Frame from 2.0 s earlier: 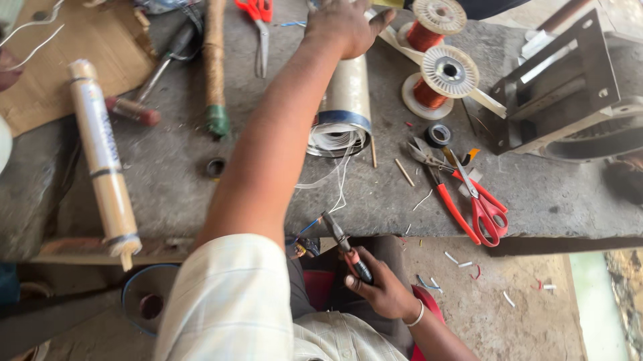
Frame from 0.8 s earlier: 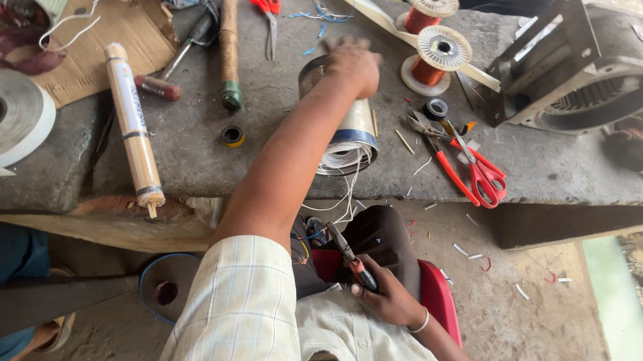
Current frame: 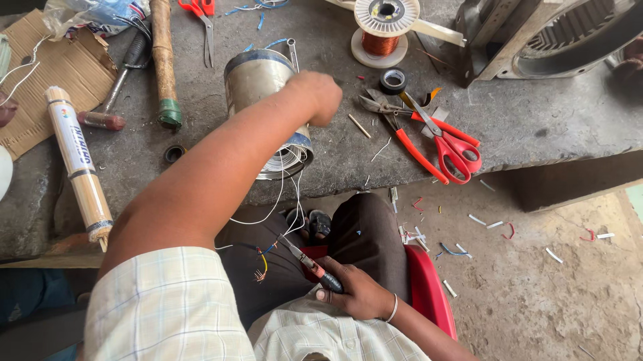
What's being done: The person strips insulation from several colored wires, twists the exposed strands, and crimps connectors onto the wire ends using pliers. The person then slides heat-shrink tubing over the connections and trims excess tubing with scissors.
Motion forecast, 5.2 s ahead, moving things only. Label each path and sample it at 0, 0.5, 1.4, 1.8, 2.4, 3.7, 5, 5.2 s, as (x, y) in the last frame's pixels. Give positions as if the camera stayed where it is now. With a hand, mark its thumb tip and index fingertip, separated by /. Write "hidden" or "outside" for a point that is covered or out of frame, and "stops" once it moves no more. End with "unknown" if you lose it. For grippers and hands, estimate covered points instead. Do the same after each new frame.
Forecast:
combination pliers with black and red handles: (312, 266) (313, 264) (334, 254) (329, 258) (328, 260) (328, 258) (348, 271) (346, 274)
blue cable with colored wire ends: (258, 250) (258, 250) (266, 247) (257, 234) (277, 255) (270, 251) (282, 259) (285, 260)
pair of white lead wires: (298, 206) (298, 206) (307, 204) (304, 201) (311, 203) (307, 206) (309, 213) (322, 213)
left hand: (316, 118)/(320, 111) (330, 130)/(356, 117) (283, 241)/(284, 233) (288, 243)/(282, 241) (287, 238)/(297, 246) (283, 239)/(286, 240) (294, 253)/(291, 252) (296, 254)/(293, 253)
right hand: (316, 297)/(314, 267) (317, 295)/(316, 266) (334, 283)/(333, 264) (330, 288)/(328, 262) (326, 289)/(327, 258) (329, 288)/(325, 265) (348, 305)/(347, 272) (346, 310)/(347, 272)

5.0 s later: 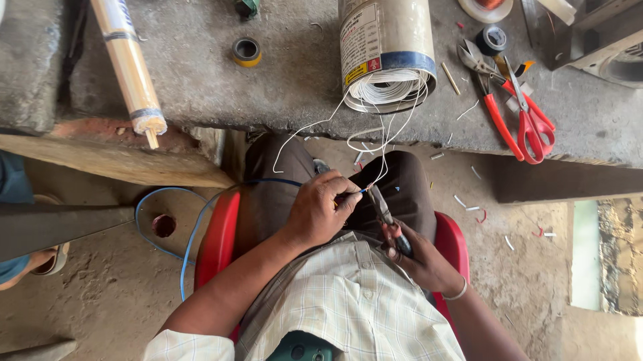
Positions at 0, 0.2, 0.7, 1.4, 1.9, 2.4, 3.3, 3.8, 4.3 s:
combination pliers with black and red handles: (388, 223) (385, 225) (383, 224) (363, 173) (395, 235) (404, 232) (380, 215) (370, 201) (393, 206)
blue cable with colored wire ends: (337, 199) (339, 199) (342, 204) (331, 207) (344, 207) (341, 208) (332, 214) (328, 211) (325, 211)
left hand: (360, 195)/(355, 193) (361, 196)/(356, 194) (362, 201)/(359, 198) (348, 180)/(352, 194) (365, 199)/(359, 203) (364, 209)/(360, 206) (355, 191)/(356, 200) (343, 181)/(347, 191) (351, 189)/(352, 193)
right hand: (386, 253)/(384, 224) (382, 257)/(384, 223) (374, 249)/(382, 213) (349, 176)/(346, 147) (398, 262)/(395, 226) (410, 263)/(412, 269) (377, 238)/(378, 207) (367, 221)/(366, 192) (379, 225)/(384, 198)

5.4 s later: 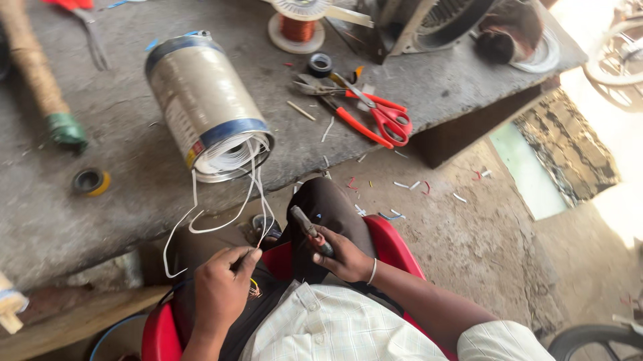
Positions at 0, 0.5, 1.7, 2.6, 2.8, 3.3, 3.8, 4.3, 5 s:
combination pliers with black and red handles: (313, 236) (313, 244) (292, 243) (324, 254) (327, 253) (308, 245) (376, 214) (328, 116) (339, 121)
blue cable with colored wire ends: (238, 269) (234, 268) (230, 271) (240, 271) (239, 271) (251, 275) (257, 266) (228, 267) (223, 264)
pair of white lead wires: (263, 206) (267, 206) (275, 197) (279, 205) (282, 205) (282, 196) (283, 204) (269, 200) (264, 203)
white lead wire: (223, 226) (223, 226) (223, 226) (223, 226) (223, 226) (223, 226) (223, 226) (223, 226) (315, 165)
left hand: (257, 252)/(252, 249) (251, 251)/(249, 247) (246, 245)/(250, 252) (264, 252)/(259, 251) (265, 253)/(259, 251) (260, 246)/(270, 253) (275, 251)/(277, 252) (251, 251)/(250, 239) (248, 255)/(239, 238)
right hand: (312, 259)/(308, 228) (314, 267)/(304, 231) (285, 265)/(271, 230) (329, 287)/(318, 250) (332, 283)/(324, 247) (309, 271)/(296, 240) (370, 246)/(362, 223) (310, 164)/(308, 135) (340, 177)/(335, 174)

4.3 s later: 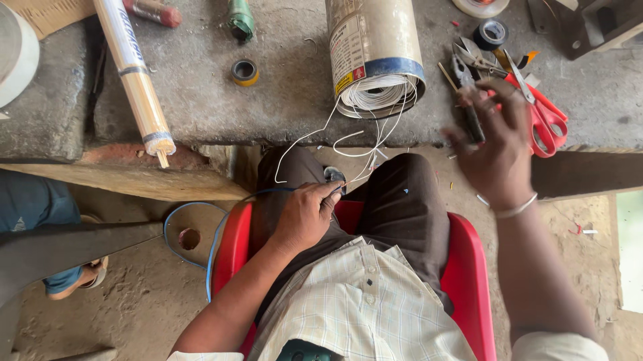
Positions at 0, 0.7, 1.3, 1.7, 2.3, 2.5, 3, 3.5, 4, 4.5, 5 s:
pair of white lead wires: (374, 155) (369, 156) (375, 154) (375, 154) (375, 154) (375, 154) (369, 159) (369, 159) (372, 161) (364, 163) (359, 156)
white lead wire: (357, 154) (450, 139) (465, 152) (449, 153) (419, 167) (397, 164) (374, 157) (372, 169) (372, 173) (368, 174) (363, 180)
white lead wire with hooked end: (303, 137) (303, 137) (323, 151) (306, 142) stops
left hand: (340, 193)/(342, 183) (335, 195)/(333, 178) (321, 162)/(317, 143) (416, 159)/(431, 126) (360, 163)/(381, 142) (310, 182)/(322, 165) (334, 200)/(343, 182) (327, 207)/(338, 187) (324, 208)/(327, 199) (343, 199)/(341, 191) (339, 219)/(339, 194)
right hand: (436, 137)/(455, 106) (458, 162)/(454, 158) (470, 176)/(460, 169) (458, 179)/(448, 178) (409, 193)/(411, 182) (392, 199)/(386, 182) (361, 187)/(353, 185) (353, 195)/(351, 183) (353, 197)/(351, 187) (352, 201)/(351, 187) (360, 205)/(349, 194)

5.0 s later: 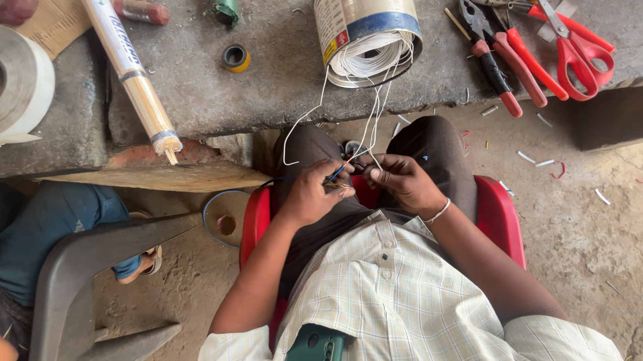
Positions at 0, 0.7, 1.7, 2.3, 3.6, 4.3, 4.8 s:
red-handled scissors: (565, 38) (565, 38) (574, 124) (474, 151) (550, 165) (446, 173) (458, 176)
blue cable with colored wire ends: (331, 179) (310, 165) stops
white lead wire: (372, 147) (403, 129) (399, 130) (408, 126) (417, 107) (414, 128) (428, 127)
left hand: (352, 191)/(349, 165) (423, 175)/(438, 162) (417, 162)/(430, 157) (416, 156)/(437, 157) (437, 140)/(445, 136) (435, 145)/(442, 133) (446, 151)/(451, 137)
right hand: (373, 174)/(362, 164) (436, 183)/(433, 180) (572, 96)/(559, 101) (428, 178)/(443, 158) (535, 177)/(540, 188) (464, 159)/(445, 144) (472, 157)/(462, 149)

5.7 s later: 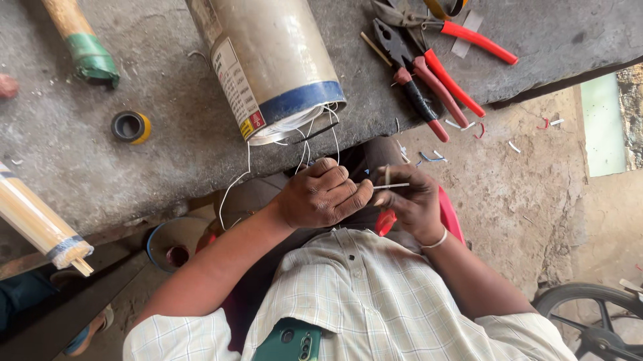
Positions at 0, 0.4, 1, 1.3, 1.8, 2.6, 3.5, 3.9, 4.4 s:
red-handled scissors: (387, 203) (378, 197) (384, 208) (454, 203) (423, 237) (409, 227) stops
blue cable with colored wire ends: hidden hidden hidden hidden hidden (264, 219) (262, 234) (272, 233) (268, 221)
pair of white lead wires: (304, 153) (304, 153) (304, 153) (304, 153) (304, 153) (306, 167) (305, 174) stops
white lead wire: (342, 170) (341, 174) (338, 170) (335, 175) (341, 190) stops
left hand: (359, 193)/(369, 184) (362, 196)/(370, 185) (354, 194)/(366, 190) (352, 192)/(360, 189) (290, 230)/(285, 230) (261, 222)/(257, 210) (272, 227)/(267, 225) (314, 271)/(306, 273) (321, 216)/(319, 191)
right hand: (377, 199)/(383, 173) (371, 206)/(376, 184) (384, 201)/(393, 189) (442, 192)/(453, 172) (410, 214)/(408, 185) (291, 226)/(289, 207) (313, 206)/(315, 210) (305, 212)/(306, 209) (315, 195)/(321, 197)

